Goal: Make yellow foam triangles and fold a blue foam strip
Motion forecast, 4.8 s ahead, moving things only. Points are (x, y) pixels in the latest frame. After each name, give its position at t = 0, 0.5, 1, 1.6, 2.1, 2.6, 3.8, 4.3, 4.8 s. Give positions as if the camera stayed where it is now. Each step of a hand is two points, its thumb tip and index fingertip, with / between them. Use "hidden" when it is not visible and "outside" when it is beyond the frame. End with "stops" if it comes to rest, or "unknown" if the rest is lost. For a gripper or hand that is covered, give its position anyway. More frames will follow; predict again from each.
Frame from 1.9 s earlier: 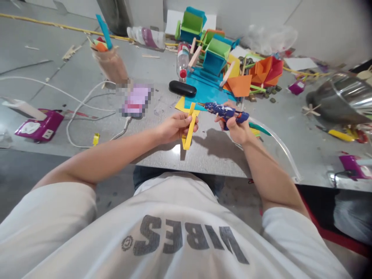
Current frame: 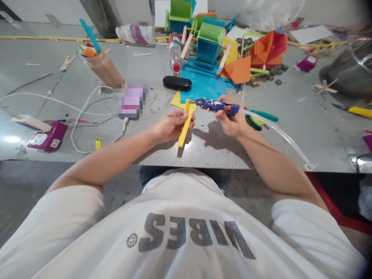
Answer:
yellow foam strip triangle: (187, 126) (186, 128) (185, 126) (185, 125) (185, 122) (182, 119) (189, 131) stops
blue hot glue gun: (216, 106) (214, 108) (247, 107) (304, 104) (293, 108) stops
left hand: (194, 111)/(193, 120) (193, 115)/(194, 122) (193, 111)/(193, 120) (191, 111)/(193, 117) (189, 106)/(191, 112) (185, 107)/(187, 109) (186, 115)/(183, 133) (186, 117)/(185, 135) unknown
right hand: (217, 113)/(218, 116) (212, 119)/(219, 119) unknown

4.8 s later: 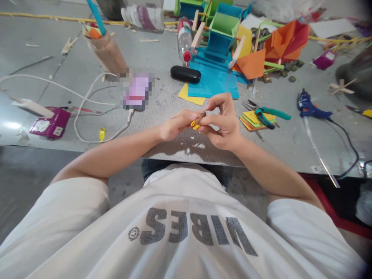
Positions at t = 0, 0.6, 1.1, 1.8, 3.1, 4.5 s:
right hand: (196, 128)/(197, 127) (195, 130)/(197, 128) (196, 130)/(197, 129) (198, 130)/(199, 126) (196, 120)/(200, 116) (197, 121)/(198, 116)

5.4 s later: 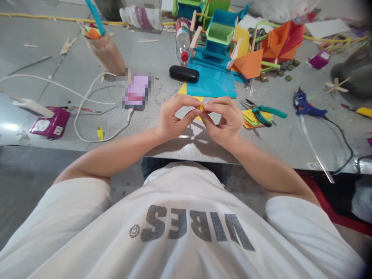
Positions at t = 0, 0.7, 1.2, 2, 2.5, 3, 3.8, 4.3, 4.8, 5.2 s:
yellow foam strip triangle: (202, 111) (204, 113) (206, 110) (203, 114) (196, 116) (186, 117) stops
left hand: (202, 108)/(197, 109) (203, 114)/(201, 109) (198, 110)/(196, 109) (200, 109)/(192, 105) (197, 107)/(191, 106) (195, 104)/(189, 103) (193, 104)/(189, 104) (192, 103)/(190, 103) (194, 104)/(193, 103) (192, 98)/(189, 100)
right hand: (201, 116)/(202, 110) (200, 113)/(200, 110) (198, 112)/(198, 107) (201, 108)/(203, 111) (197, 113)/(193, 114) (197, 127)/(183, 127) (201, 128)/(185, 128) (199, 125)/(183, 128) (199, 124)/(185, 126) (191, 121)/(191, 122)

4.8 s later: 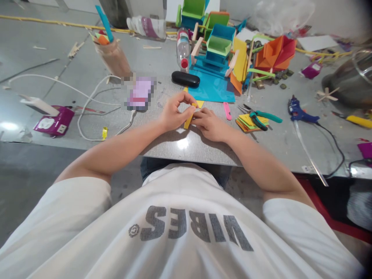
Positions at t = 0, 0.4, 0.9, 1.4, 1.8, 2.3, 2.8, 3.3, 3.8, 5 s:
yellow foam strip triangle: (189, 119) (190, 118) (192, 117) (192, 117) (190, 118) (190, 121) (190, 119) (190, 121) (192, 116) (199, 107)
left hand: (195, 107)/(194, 106) (194, 101)/(190, 103) (194, 101)/(189, 102) (196, 102)/(194, 103) (198, 104)/(196, 105) (201, 109)/(198, 108) (201, 106)/(198, 107) (203, 110)/(200, 110) (197, 102)/(194, 102) (192, 113)/(193, 111)
right hand: (199, 126)/(185, 128) (192, 124)/(192, 125) (193, 119)/(197, 118) (194, 119)/(196, 121) (205, 116)/(202, 96) (196, 123)/(193, 105) (207, 117)/(202, 105) (203, 111)/(200, 110) (202, 109)/(204, 113) (197, 107)/(199, 113)

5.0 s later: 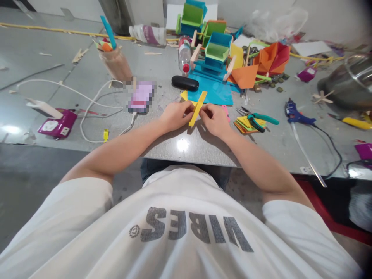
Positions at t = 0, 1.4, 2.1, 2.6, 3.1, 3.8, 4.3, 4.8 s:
yellow foam strip triangle: (198, 109) (198, 121) (198, 127) (196, 127) (194, 130) (189, 124) (192, 112) (172, 97)
left hand: (192, 115)/(193, 114) (198, 116)/(195, 118) (196, 114)/(193, 116) (196, 112)/(195, 113) (200, 114)/(196, 117) (203, 111)/(194, 109) (198, 110)/(195, 106) (163, 96)/(161, 94)
right hand: (196, 109)/(198, 115) (196, 115)/(195, 116) (196, 117)/(193, 117) (200, 116)/(195, 114) (202, 118)/(196, 118) (198, 114)/(199, 115) stops

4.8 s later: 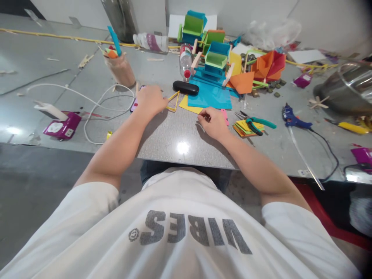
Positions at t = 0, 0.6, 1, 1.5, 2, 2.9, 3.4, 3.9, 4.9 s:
yellow rectangular foam sheet: (189, 105) (189, 105) (199, 114) (187, 137) (197, 134) (217, 141) (206, 143) (193, 152) (195, 151)
left hand: (164, 100)/(162, 99) (175, 109)/(178, 104) (182, 118)/(191, 116) (185, 123)/(188, 123) (182, 144)/(180, 141) (168, 112)/(165, 114) (163, 114)/(161, 116) (160, 134)/(160, 133) (160, 134)/(161, 132)
right hand: (197, 115)/(199, 119) (189, 130)/(191, 117) (190, 134)/(193, 126) (179, 162)/(177, 152) (203, 160)/(208, 148) (235, 130)/(235, 116) (228, 128)/(229, 117) (184, 172)/(186, 149) (172, 180)/(175, 150)

